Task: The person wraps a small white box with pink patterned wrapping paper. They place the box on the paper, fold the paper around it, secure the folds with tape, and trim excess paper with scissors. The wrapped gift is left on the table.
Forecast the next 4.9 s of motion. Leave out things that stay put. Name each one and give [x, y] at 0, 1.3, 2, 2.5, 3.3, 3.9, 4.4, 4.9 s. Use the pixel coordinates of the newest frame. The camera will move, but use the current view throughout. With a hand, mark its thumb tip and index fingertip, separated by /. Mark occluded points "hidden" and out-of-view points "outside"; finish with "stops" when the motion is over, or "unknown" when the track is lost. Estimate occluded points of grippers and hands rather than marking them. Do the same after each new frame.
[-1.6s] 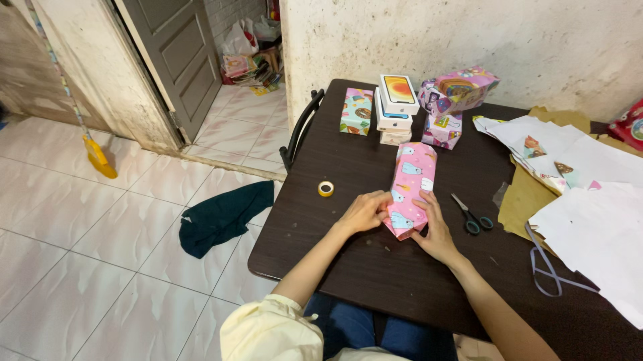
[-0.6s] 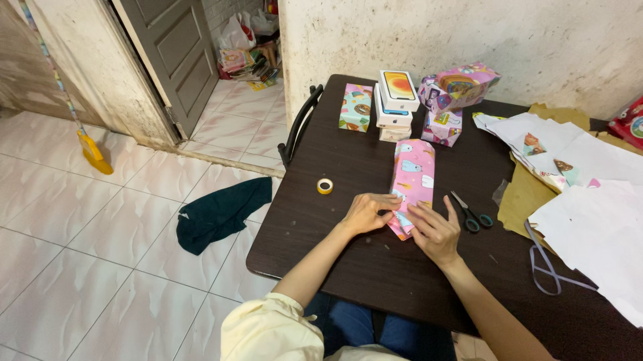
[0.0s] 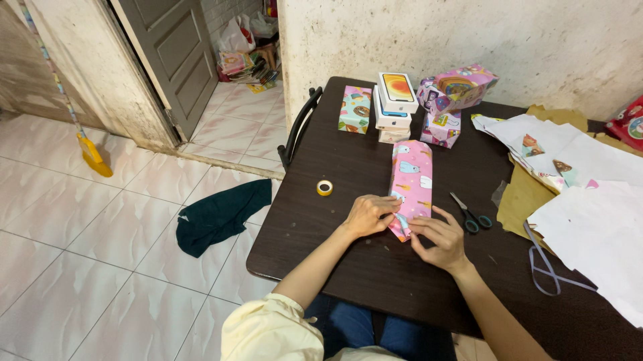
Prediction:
left hand: [393, 215]/[398, 208] [397, 213]/[398, 210] [399, 220]/[400, 206] [394, 246]/[396, 233] [402, 258]/[410, 238] [394, 217]/[389, 212] [400, 219]/[409, 207] [402, 218]/[406, 212]
right hand: [410, 231]/[411, 228] [413, 231]/[414, 229] [406, 229]/[424, 197] [411, 233]/[428, 194] [415, 235]/[428, 196] [409, 232]/[428, 194] [408, 232]/[414, 208] [409, 230]/[413, 219]

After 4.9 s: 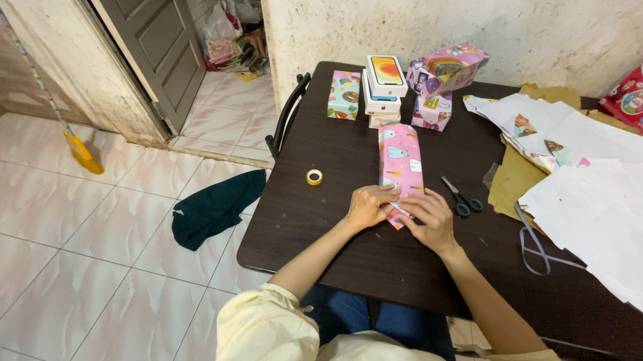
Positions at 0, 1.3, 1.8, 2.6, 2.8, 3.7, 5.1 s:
box wrapped in pink patterned paper: [401, 170] [399, 170] [401, 170] [399, 169] [400, 171] [429, 153] [447, 168]
left hand: [392, 204]/[396, 198] [385, 203]/[397, 194] [392, 205]/[399, 195] [389, 207]/[385, 206] [387, 205]/[390, 202] [431, 117]/[435, 115] [461, 104]/[453, 107]
right hand: [398, 216]/[402, 205] [403, 212]/[402, 209] [414, 218]/[423, 216] [411, 216]/[411, 207] [412, 212]/[418, 188] [453, 150]/[463, 123] [484, 141]/[474, 121]

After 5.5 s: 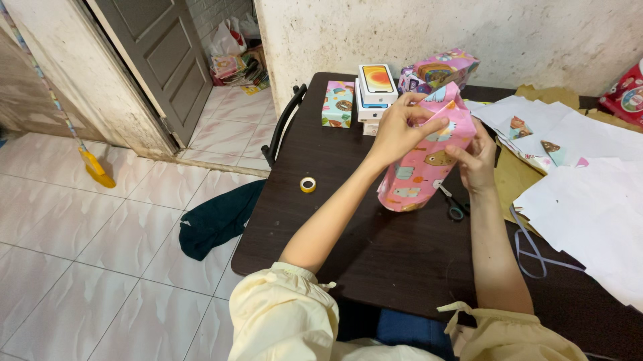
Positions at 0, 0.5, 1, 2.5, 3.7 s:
box wrapped in pink patterned paper: [426, 153] [433, 141] [424, 143] [405, 164] [415, 139]
left hand: [446, 123]/[439, 118] [426, 149]/[430, 143] [419, 142]/[411, 122] [399, 136]/[400, 132] [385, 195]/[393, 153]
right hand: [446, 148]/[458, 112] [434, 158]/[459, 115] [428, 165]/[447, 122] [416, 176]/[430, 129] [418, 188]/[394, 176]

